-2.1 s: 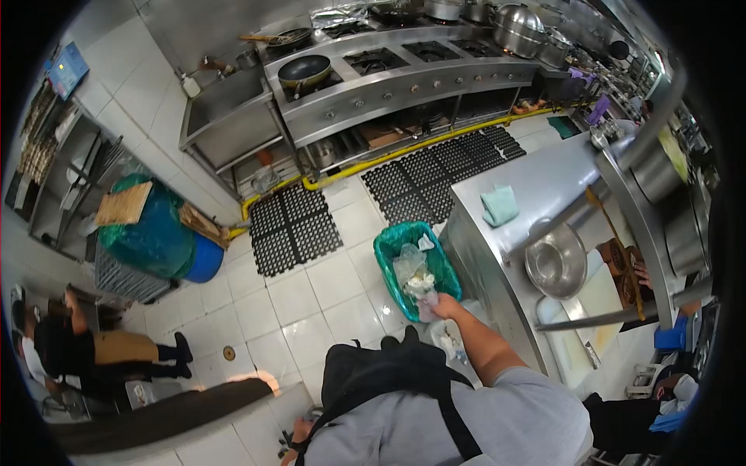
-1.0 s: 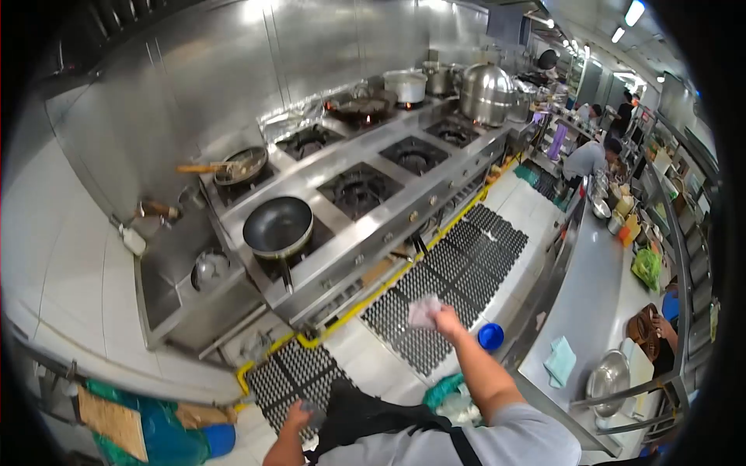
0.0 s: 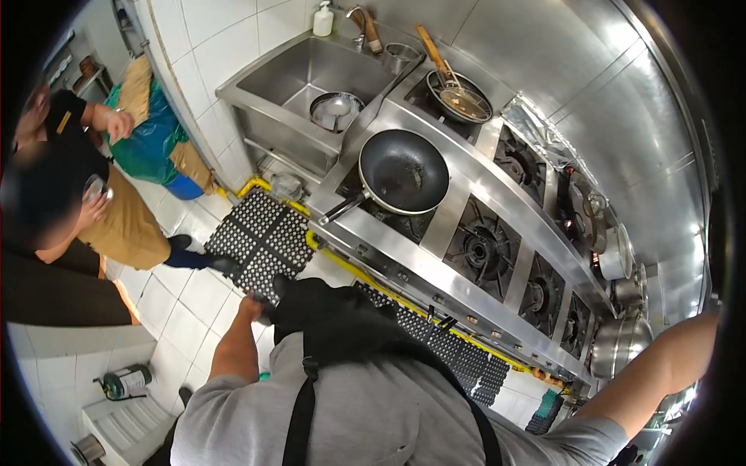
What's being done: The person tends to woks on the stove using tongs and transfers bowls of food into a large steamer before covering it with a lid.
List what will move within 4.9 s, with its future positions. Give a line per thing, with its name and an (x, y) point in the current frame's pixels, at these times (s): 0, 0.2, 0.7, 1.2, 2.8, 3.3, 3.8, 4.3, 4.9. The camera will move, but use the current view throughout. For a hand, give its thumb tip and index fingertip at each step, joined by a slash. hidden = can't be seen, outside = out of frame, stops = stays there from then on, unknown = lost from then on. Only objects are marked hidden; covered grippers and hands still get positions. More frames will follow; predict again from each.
gray scouring pad: (263, 309) (260, 345) (260, 289) (266, 255) (529, 342) stops
left hand: (265, 303)/(258, 294) (258, 338)/(253, 331) (265, 290)/(263, 282) (277, 256)/(280, 245) (475, 420)/(478, 418) (484, 442)/(485, 442) (535, 429)/(534, 429) outside outside

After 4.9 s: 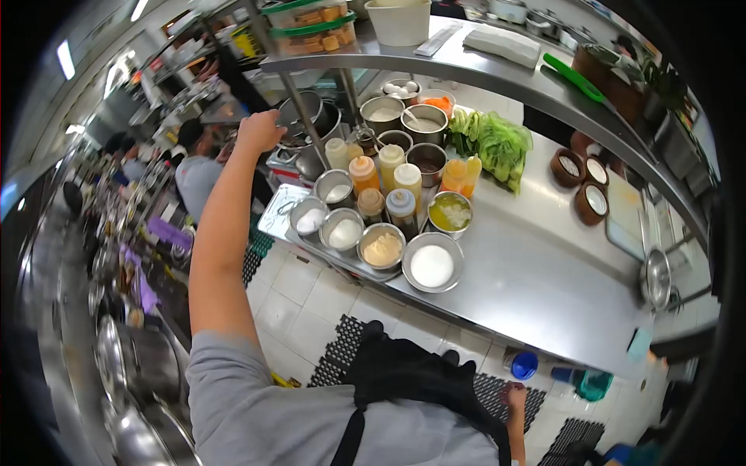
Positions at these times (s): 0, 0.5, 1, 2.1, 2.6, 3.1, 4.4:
long metal tongs: hidden hidden (204, 88) outside hidden outside (678, 286)
left hand: (284, 129)/(279, 113) (294, 115)/(292, 106) (148, 73)/(151, 59) outside (586, 394)/(583, 390) (607, 406)/(600, 404) (643, 284)/(638, 287)
right hand: (509, 380)/(507, 382) (432, 427)/(429, 431) (455, 417)/(452, 420) outside outside outside (684, 308)/(684, 307)

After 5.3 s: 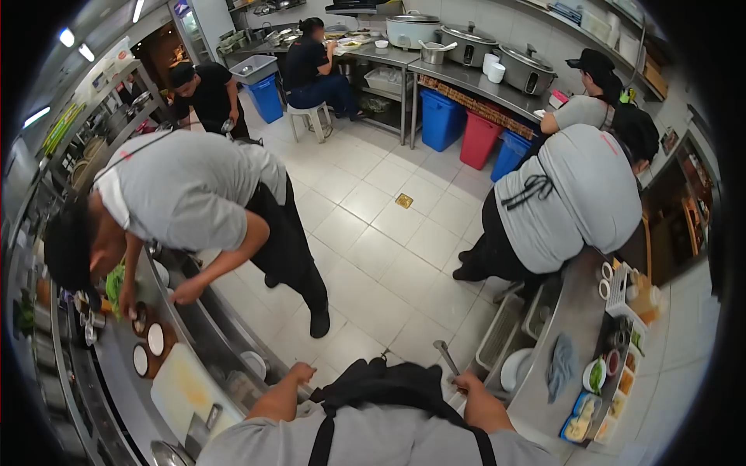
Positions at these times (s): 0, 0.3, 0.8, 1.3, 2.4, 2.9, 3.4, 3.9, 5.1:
long metal tongs: (450, 363) (451, 301) (388, 153) (405, 156) (264, 100) (235, 93) (232, 90) (223, 82) (205, 77)
left hand: (317, 367)/(311, 376) (334, 269)/(330, 272) (355, 207)/(351, 215) (295, 158)/(293, 164) (212, 134)/(212, 139) (213, 136)/(214, 140) (185, 120)/(184, 125) (188, 108)/(188, 111) (165, 85)/(163, 87)
right hand: (454, 379)/(458, 382) (453, 312)/(457, 316) (396, 166)/(404, 169) (410, 164)/(413, 165) (270, 99)/(274, 99) (240, 92)/(244, 91) (234, 91)/(235, 90) (223, 83)/(226, 83) (207, 76)/(209, 74)

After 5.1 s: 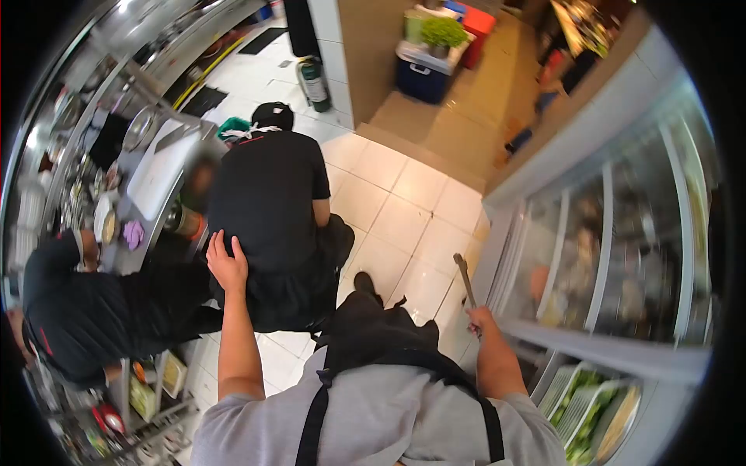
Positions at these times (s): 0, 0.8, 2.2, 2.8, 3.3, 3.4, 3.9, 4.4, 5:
long metal tongs: (469, 291) (460, 158) (265, 61) (275, 38) (276, 23) (274, 17) (273, 1) outside outside
left hand: (233, 236)/(219, 229) (220, 172)/(216, 180) (204, 77)/(202, 83) (218, 59)/(218, 63) (217, 44)/(218, 49) (219, 44)/(219, 49) (239, 37)/(239, 41) (229, 19)/(230, 22) (236, 25)/(237, 26)
right hand: (467, 307)/(471, 318) (470, 169)/(473, 170) (270, 60)/(276, 59) (275, 40)/(276, 40) (275, 25)/(277, 28) (273, 19)/(275, 21) (273, 2)/(276, 3) outside outside

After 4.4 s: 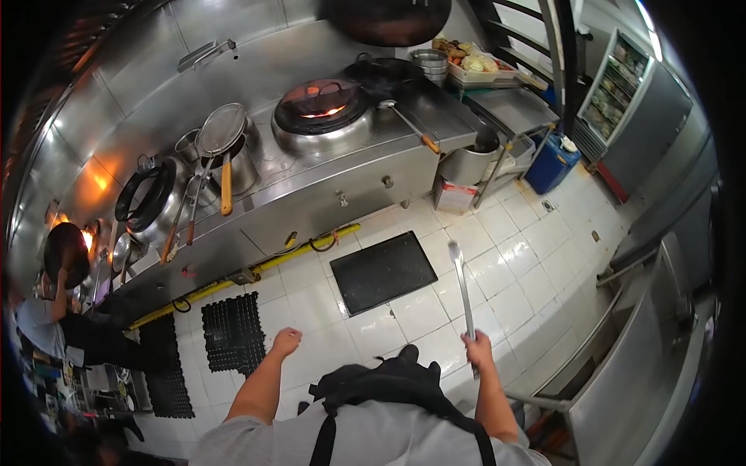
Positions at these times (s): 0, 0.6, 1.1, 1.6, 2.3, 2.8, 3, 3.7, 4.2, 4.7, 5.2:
long metal tongs: (466, 303) (409, 109) (378, 76) (374, 81) (319, 90) (373, 78) (376, 78) (356, 65) (357, 66) (369, 98) (397, 171)
two-handled smoking wok: (319, 100) (319, 100) (319, 100) (319, 96) (316, 89) (312, 80) (313, 82) (317, 91) (320, 95) (318, 102) (318, 102)
left hand: (300, 329)/(299, 333) (320, 317)/(321, 325) (322, 295)/(323, 301) (368, 286)/(368, 289) (333, 286)/(333, 290) (329, 288)/(332, 293) (327, 282)/(329, 287) (336, 291)/(339, 297) (324, 278)/(327, 283) (333, 286)/(335, 291) (347, 221)/(344, 229)
right hand: (464, 334)/(467, 336) (437, 135)/(445, 131) (408, 81)/(410, 76) (408, 78)/(408, 73) (347, 94)/(350, 91) (404, 71)/(400, 61) (399, 74)/(395, 64) (385, 52)/(384, 46) (387, 55)/(388, 48) (406, 101)/(412, 102) (428, 177)/(436, 179)

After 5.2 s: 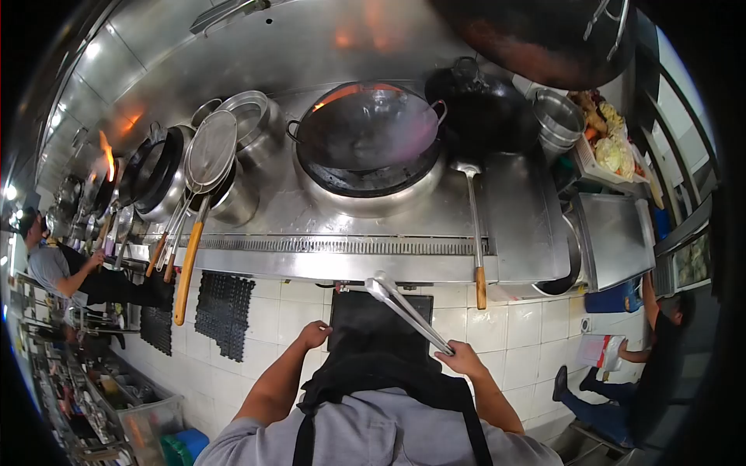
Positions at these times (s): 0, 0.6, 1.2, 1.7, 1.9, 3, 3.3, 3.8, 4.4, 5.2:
long metal tongs: (410, 315) (472, 349) (433, 332) (459, 366) (460, 377) (539, 248) (544, 239) (547, 239) (556, 225) (568, 240)
left hand: (331, 327)/(327, 327) (352, 368)/(348, 368) (365, 407)/(363, 405) (376, 457)/(373, 453) (375, 460)/(371, 457) (378, 405)/(375, 402) (403, 388)/(397, 385) (383, 407)/(379, 408) (399, 395)/(396, 395) (406, 396)/(403, 396)
right hand: (437, 352)/(449, 352) (470, 364)/(476, 369) (442, 350)/(453, 354) (466, 381)/(479, 382) (468, 390)/(482, 392) (537, 265)/(534, 269) (543, 256)/(543, 263) (545, 263)/(541, 265) (556, 237)/(554, 245) (565, 255)/(560, 261)

